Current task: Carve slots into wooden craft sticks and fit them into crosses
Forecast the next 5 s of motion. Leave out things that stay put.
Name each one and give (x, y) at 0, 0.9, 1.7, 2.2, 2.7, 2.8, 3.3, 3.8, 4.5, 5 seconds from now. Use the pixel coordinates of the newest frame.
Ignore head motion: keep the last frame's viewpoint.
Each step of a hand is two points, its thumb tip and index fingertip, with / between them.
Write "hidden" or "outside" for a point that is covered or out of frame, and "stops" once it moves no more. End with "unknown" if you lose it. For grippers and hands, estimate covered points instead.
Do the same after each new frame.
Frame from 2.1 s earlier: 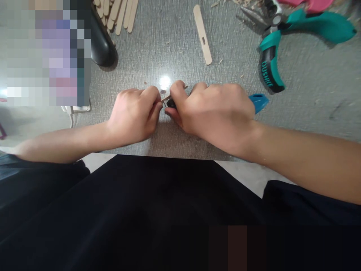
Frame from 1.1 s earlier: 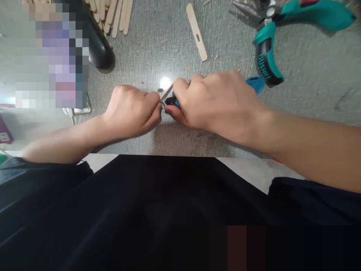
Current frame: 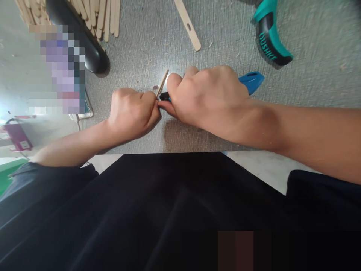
blue and black utility knife: (168, 97) (168, 91) (180, 90) (178, 91) (176, 91) (177, 92) (167, 93) (165, 92) (164, 89) (178, 84)
wooden craft stick: (160, 90) (161, 89) (159, 82) (159, 91) (160, 91) (160, 91) (159, 89) (158, 88) (159, 84) (147, 72)
left hand: (155, 104)/(144, 111) (156, 97)/(146, 107) (151, 88)/(144, 102) (152, 98)/(141, 107) (151, 97)/(139, 104) (151, 97)/(139, 104) (152, 100)/(140, 106) (153, 102)/(142, 108) (152, 94)/(147, 106) (143, 80)/(130, 98)
right hand: (159, 101)/(171, 87) (164, 98)/(168, 84) (170, 97)/(176, 73) (168, 98)/(170, 68) (167, 97)/(170, 69) (168, 98)/(169, 73) (164, 101)/(163, 75) (161, 99)/(160, 74) (162, 93)/(162, 72) (169, 90)/(172, 70)

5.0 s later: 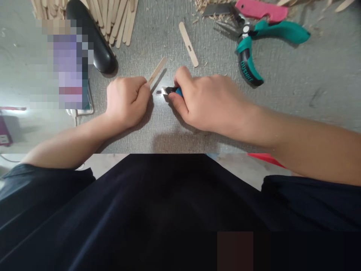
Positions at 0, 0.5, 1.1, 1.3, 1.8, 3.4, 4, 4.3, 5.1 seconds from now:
blue and black utility knife: (178, 91) (206, 68) (188, 100) (192, 106) (188, 106) hidden (187, 110) (188, 112) (184, 100)
wooden craft stick: (152, 78) (166, 97) (168, 105) stops
left hand: (147, 84)/(134, 98) (160, 102)/(159, 100) (157, 113)/(159, 119) (160, 113)/(164, 114) (159, 112)/(159, 119) (156, 119)/(159, 128) (166, 124)/(163, 123) (165, 120)/(162, 122) (157, 119)/(161, 129)
right hand: (171, 95)/(173, 79) (185, 73)/(189, 69) (181, 100)/(197, 113) (182, 110)/(193, 118) (179, 107)/(186, 116) unknown

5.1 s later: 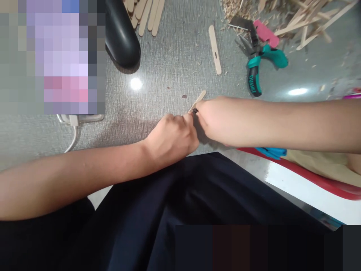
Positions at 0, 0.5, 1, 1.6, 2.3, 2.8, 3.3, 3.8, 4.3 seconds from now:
blue and black utility knife: (207, 104) (212, 95) (205, 104) (205, 109) (209, 104) (196, 109) (207, 101) (199, 105) (219, 83)
wooden craft stick: (193, 107) (199, 87) (188, 82) (191, 84) (191, 85) (190, 81) (193, 78) (195, 79) (196, 79)
left hand: (181, 124)/(177, 132) (190, 105)/(184, 104) (185, 95)/(177, 113) (190, 95)/(181, 114) (191, 96)/(182, 113) (191, 93)/(175, 116) (198, 91)/(185, 108) (201, 93)/(185, 112) (201, 90)/(194, 103)

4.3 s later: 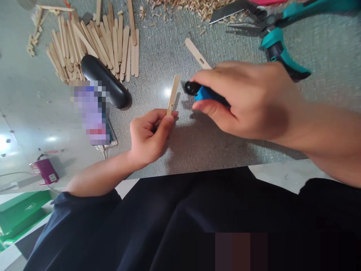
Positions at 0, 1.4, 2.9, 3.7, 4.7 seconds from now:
blue and black utility knife: (206, 94) (197, 109) (204, 109) (204, 138) (208, 144)
wooden craft stick: (171, 102) (172, 103) (181, 105) (181, 100) (188, 108)
left hand: (177, 112)/(181, 122) (176, 112)/(180, 121) (173, 113)/(178, 112) (179, 114)/(171, 118) (183, 129)/(173, 130)
right hand: (190, 103)/(187, 87) (192, 111)/(185, 104) (199, 109)/(187, 107) (171, 122)/(188, 133) (173, 131)/(186, 140)

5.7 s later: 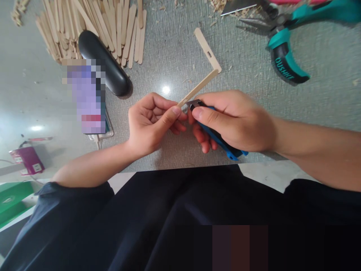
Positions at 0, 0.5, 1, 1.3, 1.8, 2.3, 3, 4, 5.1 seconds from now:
wooden craft stick: (193, 93) (194, 96) (198, 99) (196, 94) (195, 97) (195, 94) (196, 98) (191, 95) (188, 92)
left hand: (189, 107)/(173, 112) (189, 110)/(175, 113) (194, 112)/(177, 116) (191, 106)/(176, 111) (192, 107)/(177, 112) (190, 105)/(180, 107) (190, 106)/(180, 108) (200, 108)/(183, 115) (197, 105)/(180, 114)
right hand: (179, 113)/(192, 128) (176, 115)/(189, 130) (175, 118)/(192, 135) (181, 109)/(196, 126) (182, 117)/(194, 129) (188, 110)/(198, 126) (185, 115)/(193, 127) (185, 110)/(191, 122) (181, 108)/(191, 119)

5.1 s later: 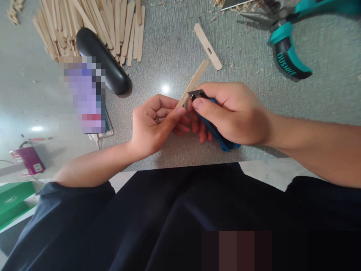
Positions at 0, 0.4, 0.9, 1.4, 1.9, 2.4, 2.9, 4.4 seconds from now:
blue and black utility knife: (213, 129) (213, 130) (213, 130) (214, 131) (231, 86) (237, 104) stops
wooden craft stick: (188, 90) (190, 91) (191, 92) (192, 91) (190, 101) (171, 89) (167, 87) (199, 106)
wooden craft stick with a slot: (208, 47) (208, 47) (208, 47) (208, 47) (208, 47) (205, 47) (206, 56) hidden
left hand: (197, 102)/(181, 112) (199, 106)/(182, 115) (203, 106)/(183, 117) (202, 106)/(182, 116) (187, 104)/(174, 120) (184, 103)/(168, 107) (187, 96)/(164, 107) (199, 131)/(178, 120)
right hand: (181, 106)/(191, 117) (178, 112)/(190, 120) (177, 117)/(191, 125) (176, 116)/(193, 124) (203, 90)/(216, 93) (202, 71)/(216, 71) (208, 71)/(216, 74) (198, 112)/(193, 119)

